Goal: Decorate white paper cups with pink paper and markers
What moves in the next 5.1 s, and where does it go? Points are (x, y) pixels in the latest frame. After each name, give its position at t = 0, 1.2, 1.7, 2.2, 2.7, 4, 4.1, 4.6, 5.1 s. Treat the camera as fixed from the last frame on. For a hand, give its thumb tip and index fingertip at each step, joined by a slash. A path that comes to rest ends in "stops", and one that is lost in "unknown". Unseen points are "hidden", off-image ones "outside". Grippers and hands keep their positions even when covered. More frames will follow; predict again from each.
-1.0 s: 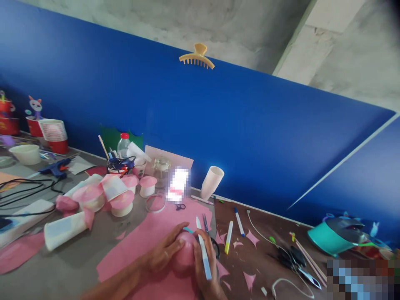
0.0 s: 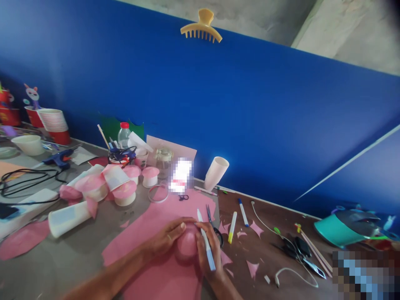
small white paper cup with pink paper top: (188, 241) (188, 240) (186, 238) (187, 238) (188, 239) (187, 234) stops
white marker with light blue end: (206, 240) (209, 242) (200, 247) (199, 245) (200, 244) (213, 245) (212, 246) (211, 252) (212, 252)
left hand: (186, 224)/(196, 221) (192, 255)/(196, 222) (196, 253)/(198, 211) (193, 260)/(189, 206) (191, 258)/(197, 214) (182, 219)/(186, 211) (183, 217)/(186, 211) (184, 219)/(189, 211) (182, 220)/(190, 216)
right hand: (199, 233)/(194, 225) (200, 239)/(204, 223) (191, 247)/(195, 227) (189, 246)/(193, 225) (192, 246)/(193, 225) (205, 244)/(208, 224) (205, 247)/(206, 225) (205, 253)/(202, 229) (205, 254)/(202, 230)

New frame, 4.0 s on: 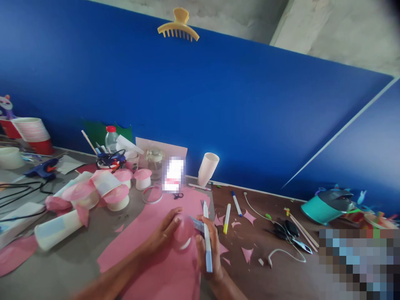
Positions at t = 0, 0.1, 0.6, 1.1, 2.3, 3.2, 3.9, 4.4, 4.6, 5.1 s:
white marker with light blue end: (208, 238) (206, 239) (205, 244) (206, 244) (208, 257) (210, 264) stops
left hand: (177, 217)/(181, 209) (178, 215)/(181, 209) (178, 217)/(184, 209) (176, 218)/(185, 214) stops
right hand: (200, 238)/(201, 219) (200, 240)/(199, 220) (200, 246)/(196, 224) (200, 247)/(196, 225) (199, 251)/(195, 236) (197, 248)/(194, 244) stops

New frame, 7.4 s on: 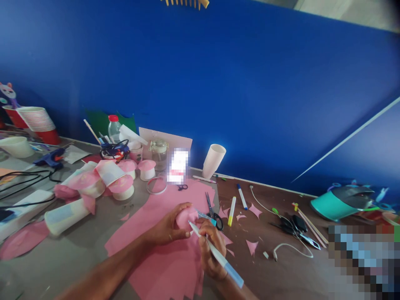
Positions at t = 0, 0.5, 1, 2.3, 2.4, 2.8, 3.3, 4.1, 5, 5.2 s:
right hand: (202, 238)/(198, 236) (202, 236)/(198, 237) (202, 235)/(198, 236) (203, 236)/(200, 239) (204, 235)/(201, 238) (206, 235)/(202, 241) (208, 230)/(204, 236) (208, 231)/(204, 237) (208, 236)/(205, 244) (207, 235)/(204, 244)

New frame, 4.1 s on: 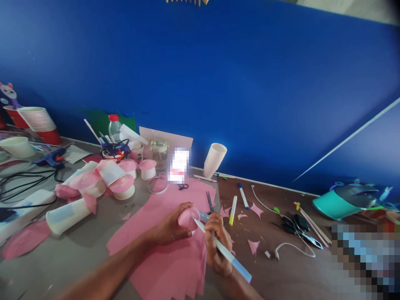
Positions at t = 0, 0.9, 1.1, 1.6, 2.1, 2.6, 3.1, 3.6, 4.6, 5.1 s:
white marker with light blue end: (223, 249) (223, 252) (222, 252) (220, 252) (217, 252) (220, 248) (226, 245) (224, 247) (226, 241) (225, 246)
right hand: (210, 231)/(205, 236) (209, 236)/(206, 244) (208, 235)/(205, 244) (206, 236)/(203, 243) (203, 235)/(201, 244) (207, 231)/(204, 240) (213, 227)/(209, 239) (210, 229)/(207, 240) (214, 224)/(210, 236) (212, 229)/(208, 241)

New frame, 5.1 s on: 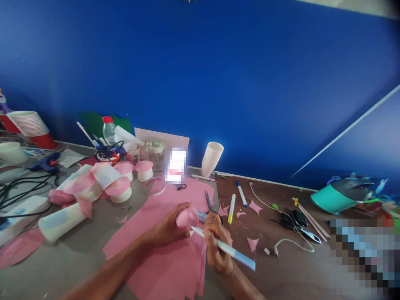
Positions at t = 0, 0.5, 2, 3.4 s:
small white paper cup with pink paper top: (187, 219) (188, 220) (187, 219) (178, 207)
white marker with light blue end: (223, 246) (222, 248) (223, 244) (217, 231)
left hand: (190, 233)/(190, 205) (190, 234)/(190, 206) (190, 233)/(190, 205) (183, 212)/(173, 189)
right hand: (209, 229)/(206, 241) (207, 230)/(204, 242) (210, 228)/(206, 239) (207, 216)/(205, 211)

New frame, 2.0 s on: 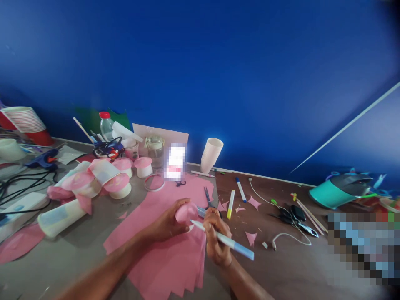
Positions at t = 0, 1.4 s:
small white paper cup with pink paper top: (186, 214) (178, 203)
white marker with light blue end: (222, 238) (216, 226)
left hand: (189, 228)/(190, 201) (182, 208)/(172, 185)
right hand: (209, 223)/(205, 233) (206, 211)/(204, 207)

